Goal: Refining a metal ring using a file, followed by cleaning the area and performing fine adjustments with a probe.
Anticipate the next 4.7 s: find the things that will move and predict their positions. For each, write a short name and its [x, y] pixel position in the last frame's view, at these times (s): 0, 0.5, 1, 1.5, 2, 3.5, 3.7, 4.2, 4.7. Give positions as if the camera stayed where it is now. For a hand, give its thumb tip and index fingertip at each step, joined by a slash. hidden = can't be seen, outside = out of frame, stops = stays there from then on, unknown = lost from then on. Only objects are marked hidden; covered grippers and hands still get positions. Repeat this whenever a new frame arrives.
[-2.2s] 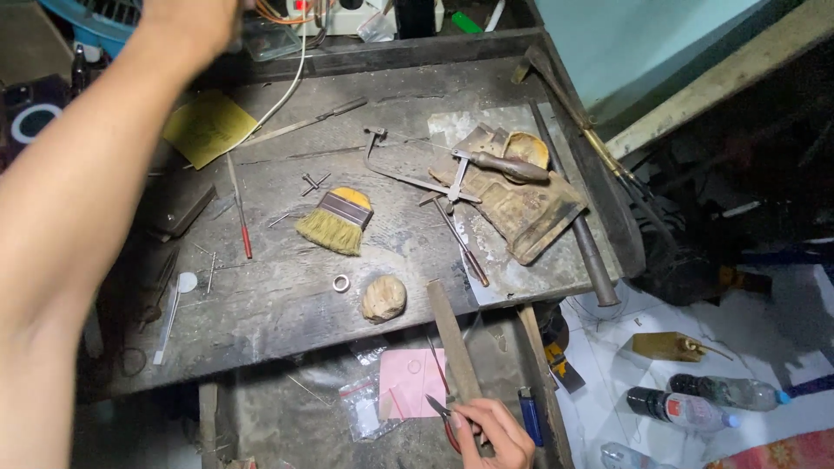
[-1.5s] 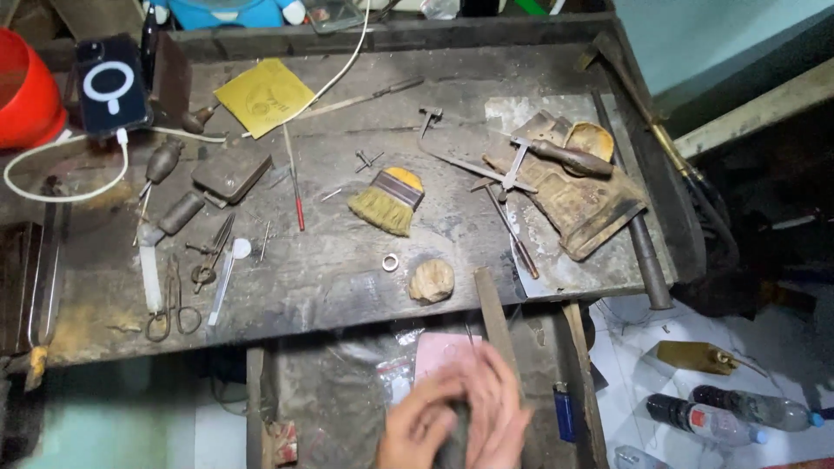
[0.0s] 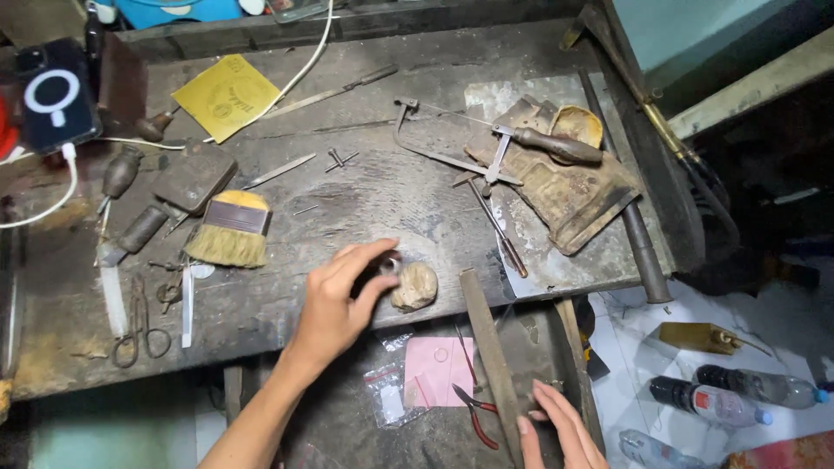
small silver metal ring: [390, 266] [437, 275] [439, 275] hidden hidden [431, 273] [433, 273] [438, 272] hidden
large flat metal file: [493, 358] [492, 356] [469, 355] [449, 293] [412, 206] [466, 355] [446, 301] [449, 231] [432, 267]
left hand: [399, 279]/[397, 246] [433, 285]/[432, 275] [432, 283]/[436, 273] [429, 281]/[418, 280] [428, 280]/[418, 279] [427, 278]/[423, 276] [428, 279]/[417, 281] [427, 280]/[424, 277] [428, 280]/[427, 276]
right hand: [519, 415]/[529, 383] [497, 439]/[511, 400] [505, 458]/[496, 423] [477, 389]/[476, 353] [448, 305]/[448, 270] [505, 454]/[496, 419] [475, 399]/[478, 361] [476, 344]/[478, 310] [462, 365]/[466, 326]

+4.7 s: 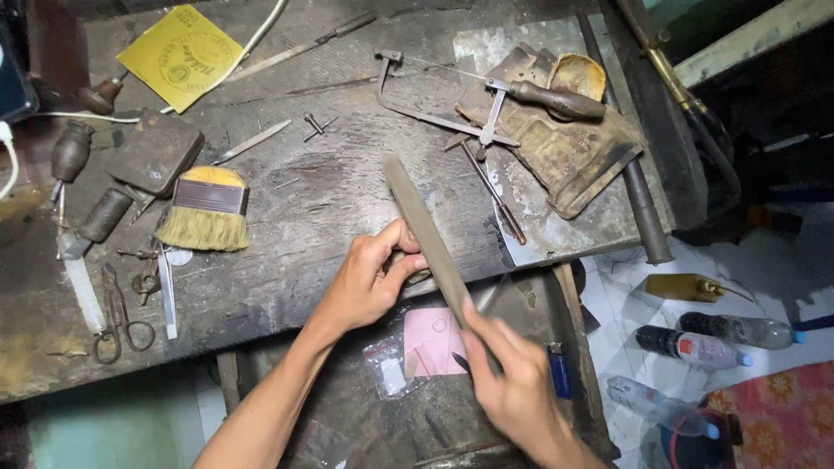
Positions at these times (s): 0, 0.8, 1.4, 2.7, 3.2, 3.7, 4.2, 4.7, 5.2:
large flat metal file: [427, 241] [457, 299] [463, 255] [451, 278] [455, 224] [423, 224] [467, 290] [403, 177] [466, 331]
right hand: [464, 341]/[466, 302] [488, 393]/[488, 360] [490, 362]/[496, 325] [484, 373]/[487, 339] [485, 334]/[491, 301] [463, 322]/[460, 290] [499, 391]/[500, 360] [441, 283]/[445, 244] [501, 425]/[501, 393]

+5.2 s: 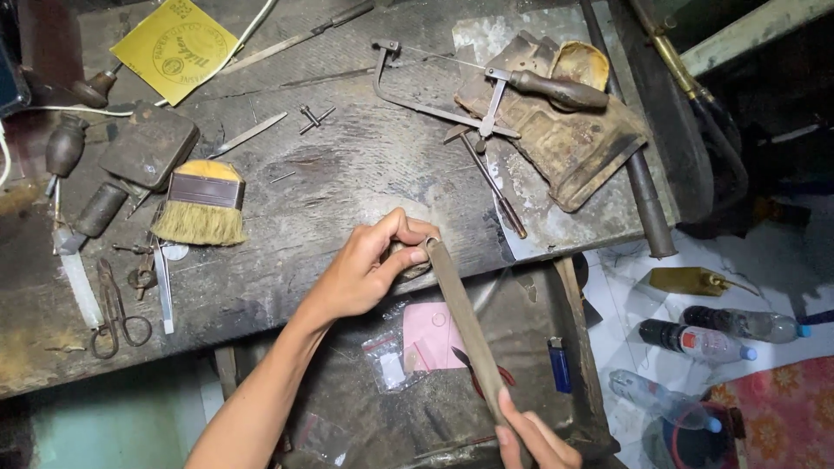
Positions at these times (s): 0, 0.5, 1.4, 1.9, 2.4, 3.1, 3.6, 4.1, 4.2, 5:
large flat metal file: [467, 326] [403, 167] [429, 181] [421, 215] [465, 303] [453, 230] [405, 174] [469, 330] [463, 309] [471, 314]
right hand: [502, 420]/[501, 388] [445, 271]/[441, 241] [465, 297]/[467, 261] [457, 317]/[455, 284] [495, 396]/[496, 365] [480, 344]/[486, 310] [442, 282]/[439, 247] [506, 423]/[502, 392] [494, 398]/[494, 370] [500, 404]/[503, 377]

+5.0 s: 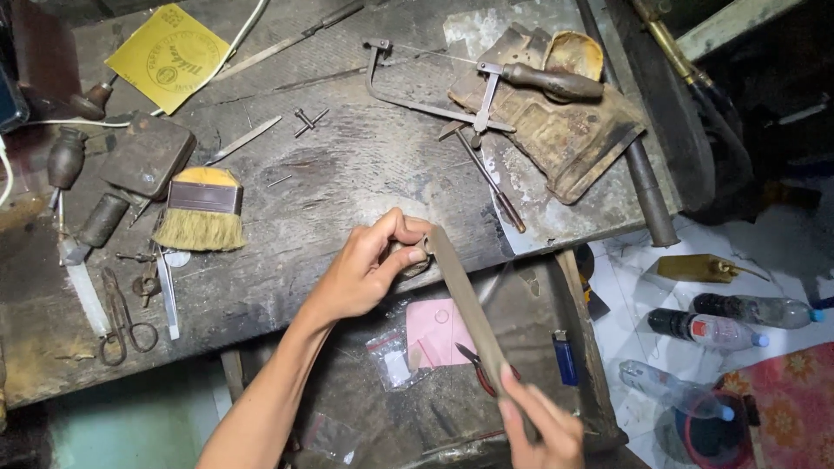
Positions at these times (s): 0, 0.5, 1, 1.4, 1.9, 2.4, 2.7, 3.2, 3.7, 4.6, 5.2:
small silver metal ring: [429, 244] [430, 243] [435, 271] [439, 294] [444, 321] [423, 285] [432, 278] [448, 265] hidden hidden hidden
large flat metal file: [469, 310] [447, 222] [462, 308] [443, 308] [442, 334] [425, 299] [424, 300] [425, 295] [421, 306] [422, 301] [422, 299]
left hand: [421, 249]/[414, 250] [420, 249]/[413, 250] [436, 286]/[438, 279] [448, 351]/[452, 322] [453, 463]/[445, 413] [359, 411]/[370, 360] [352, 409]/[369, 358] [351, 406]/[368, 356] [355, 409]/[369, 359] stops
right hand: [501, 400]/[502, 372] [474, 332]/[479, 299] [468, 384]/[499, 352] [440, 398]/[465, 357] [443, 335]/[443, 313] [418, 305]/[414, 294] [424, 298]/[425, 288] [448, 281]/[449, 294] [433, 286]/[434, 298] [432, 297]/[433, 293] [436, 292]/[425, 299]

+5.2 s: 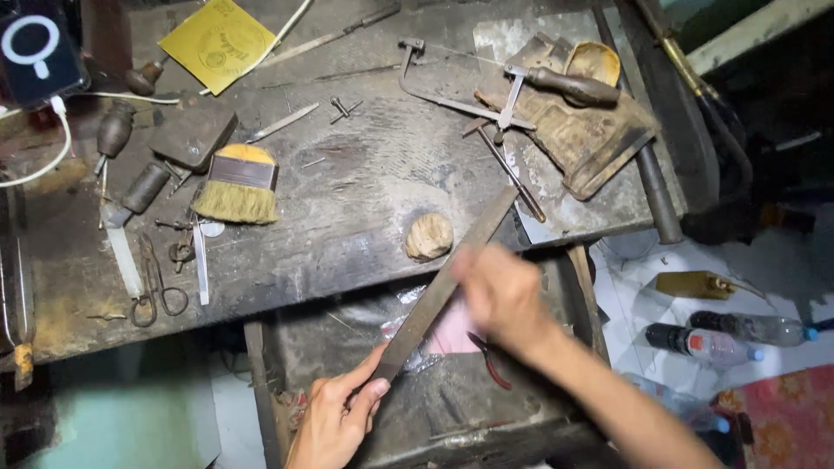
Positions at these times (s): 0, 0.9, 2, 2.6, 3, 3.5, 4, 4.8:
small silver metal ring: hidden [472, 238] [483, 238] [455, 280] [475, 243] [454, 272] [431, 302] [431, 297]
right hand: [460, 271]/[449, 278] [466, 255]/[474, 271] [472, 245]/[487, 252] [449, 293]/[465, 286] [465, 259]/[466, 242] [460, 272]/[450, 272] [439, 292]/[435, 292] [442, 289]/[440, 296]

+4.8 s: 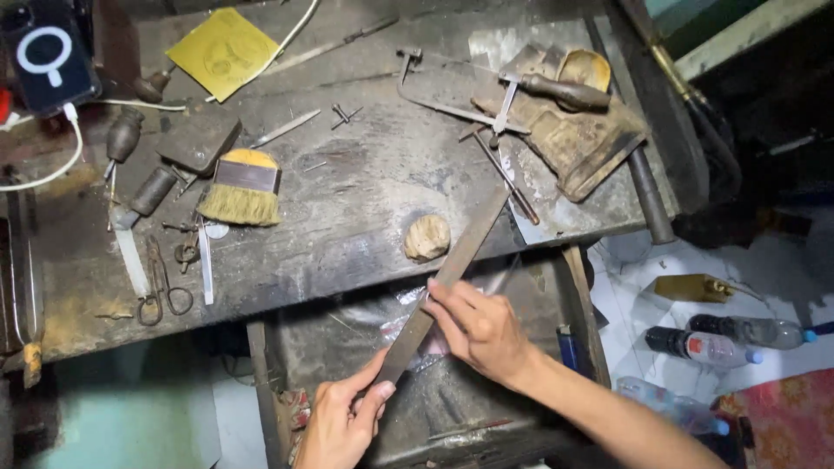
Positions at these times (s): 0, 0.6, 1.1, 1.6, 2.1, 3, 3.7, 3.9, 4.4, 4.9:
left hand: [387, 387]/[390, 348] [384, 386]/[391, 347] [386, 387]/[391, 346] [386, 388]/[389, 347] [387, 388]/[390, 348] [386, 391]/[392, 346] [381, 387]/[401, 338] stops
right hand: [439, 288]/[437, 295] [425, 308]/[428, 308] [433, 301]/[444, 298] [440, 306]/[454, 285] [455, 283]/[445, 272] [481, 241]/[468, 231] [475, 257]/[462, 253] [483, 255]/[459, 252] [457, 288]/[431, 285] [471, 247]/[460, 242]

